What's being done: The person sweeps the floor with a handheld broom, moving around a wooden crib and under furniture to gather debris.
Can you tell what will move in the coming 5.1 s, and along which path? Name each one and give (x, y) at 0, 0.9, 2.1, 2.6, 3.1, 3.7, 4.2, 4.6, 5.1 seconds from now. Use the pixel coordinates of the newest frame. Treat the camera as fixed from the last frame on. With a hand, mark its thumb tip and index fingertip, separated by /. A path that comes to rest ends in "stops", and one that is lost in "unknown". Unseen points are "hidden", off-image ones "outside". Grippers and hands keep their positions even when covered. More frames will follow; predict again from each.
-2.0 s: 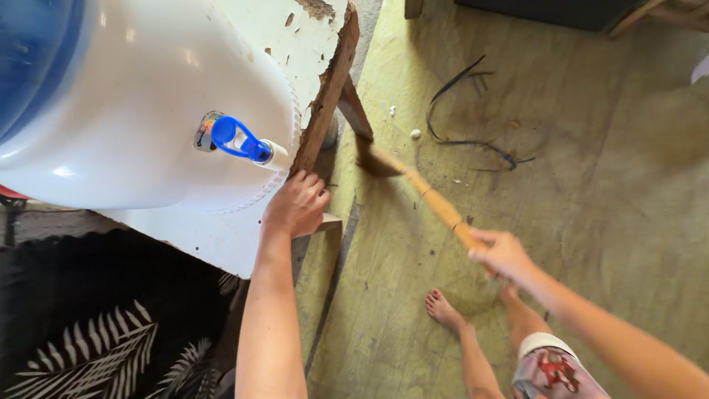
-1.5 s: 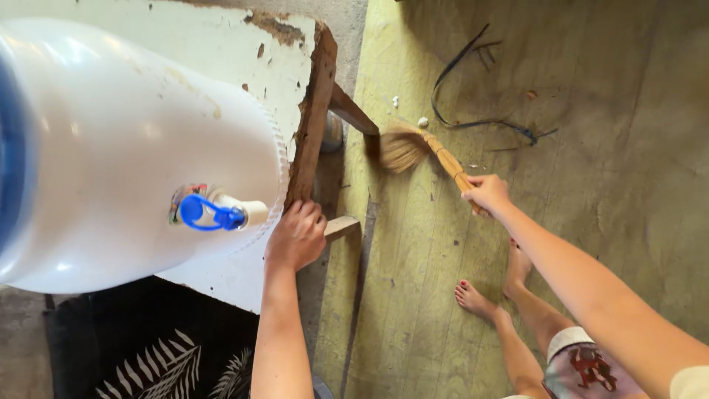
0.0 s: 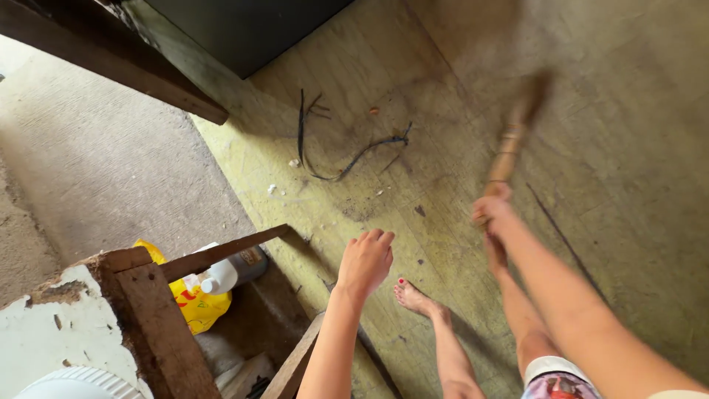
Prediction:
handheld straw broom: (512, 139) (490, 143) (423, 237) (558, 231) (326, 266) (433, 126) (408, 120) (367, 103) (381, 144)
left hand: (387, 250)/(390, 240) (307, 255)/(310, 239) (386, 277)/(393, 264) (381, 315)/(387, 298) (301, 319)/(305, 300) (315, 195)/(318, 180) (369, 126)/(369, 111) (348, 118)/(349, 106) (307, 148)/(306, 137)
right hand: (479, 204)/(496, 187) (496, 227)/(512, 196) (409, 315)/(427, 280) (550, 317)/(570, 286) (321, 327)/(332, 304) (555, 211)/(528, 169) (424, 199)/(422, 171) (438, 171)/(416, 141) (399, 222)/(402, 218)

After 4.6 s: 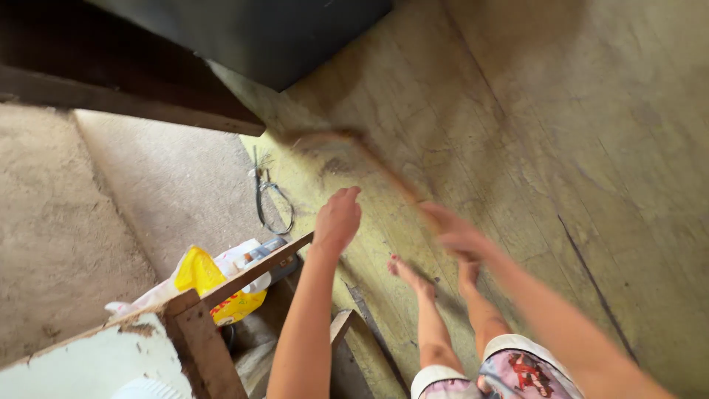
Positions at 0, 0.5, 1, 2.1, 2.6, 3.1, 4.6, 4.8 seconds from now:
handheld straw broom: (382, 168) (402, 180) (361, 113) outside (371, 63) (336, 94) (309, 98) (305, 105)
left hand: (356, 205)/(359, 190) (322, 217)/(323, 204) (291, 181)/(292, 169) (354, 66)/(356, 54) (298, 69)/(294, 61) (257, 133)/(250, 128) (286, 144)/(280, 137) (287, 142)/(280, 135)
right hand: (443, 243)/(427, 207) (413, 259)/(417, 254) (425, 199)/(413, 161) (473, 71)/(470, 47) (390, 136)/(394, 103) (366, 150)/(361, 120) (311, 126)/(314, 104) (320, 130)/(316, 108)

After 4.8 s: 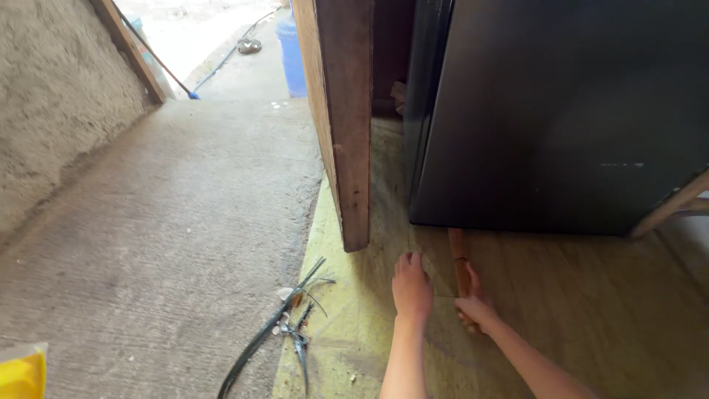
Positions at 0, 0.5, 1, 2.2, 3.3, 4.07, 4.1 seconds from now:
handheld straw broom: (459, 249) (495, 265) (488, 275) (540, 316) (394, 314) (389, 324) (359, 306)
left hand: (422, 275)/(420, 255) (428, 277)/(429, 258) (432, 273)/(435, 253) (440, 270)/(432, 244) outside unknown
right hand: (457, 300)/(473, 264) (487, 325)/(505, 286) (460, 354)/(486, 314) outside outside outside outside

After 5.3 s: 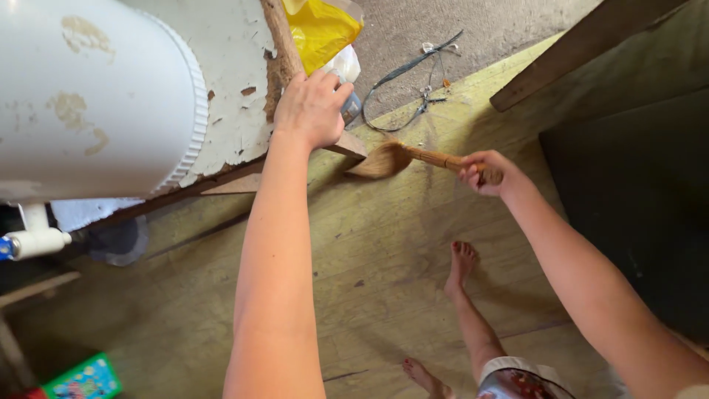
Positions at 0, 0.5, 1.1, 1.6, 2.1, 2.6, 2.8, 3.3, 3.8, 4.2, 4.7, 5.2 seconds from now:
handheld straw broom: (421, 155) (438, 117) (450, 100) (437, 223) (469, 82) (504, 83) (498, 87) (451, 59) outside outside outside outside
left hand: (334, 113)/(345, 96) (342, 122)/(348, 103) (340, 118)/(349, 102) (339, 110)/(351, 94) (343, 113)/(355, 92) (346, 106)/(358, 85) (345, 105)/(357, 83) (344, 105)/(354, 76) (363, 22)/(363, 2) outside outside outside
right hand: (465, 166)/(460, 170) (491, 148)/(486, 138) (482, 132)/(483, 123) (500, 248)/(491, 230) (499, 167)/(502, 138) (516, 137)/(520, 123) (490, 180)/(501, 152) (461, 151)/(467, 124) (426, 54)/(434, 35) (444, 5)/outside outside outside

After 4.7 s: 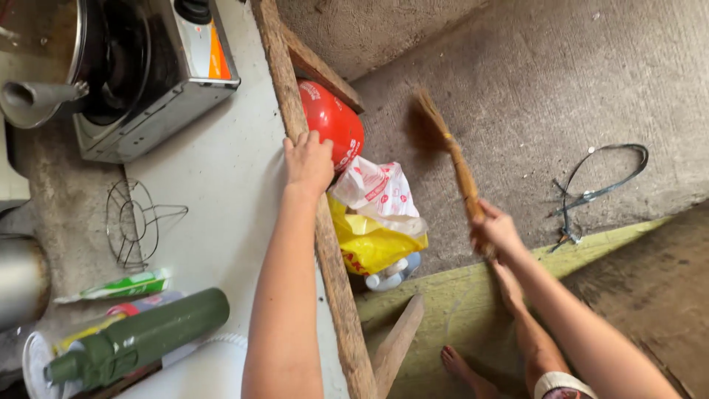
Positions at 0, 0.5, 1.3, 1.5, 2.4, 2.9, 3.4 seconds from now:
handheld straw broom: (456, 157) (430, 112) (445, 92) (511, 129) (567, 302) outside outside
brown wooden door: (642, 299) (642, 299) (642, 299) (642, 299) outside outside outside
left hand: (324, 156)/(326, 151) (330, 121)/(328, 97) (332, 116)/(332, 92) (390, 135)/(398, 110) unknown
right hand: (474, 223)/(477, 202) (434, 167)/(440, 153) (464, 156)/(470, 143) (536, 175)/(535, 168) (555, 386)/(560, 370) outside outside

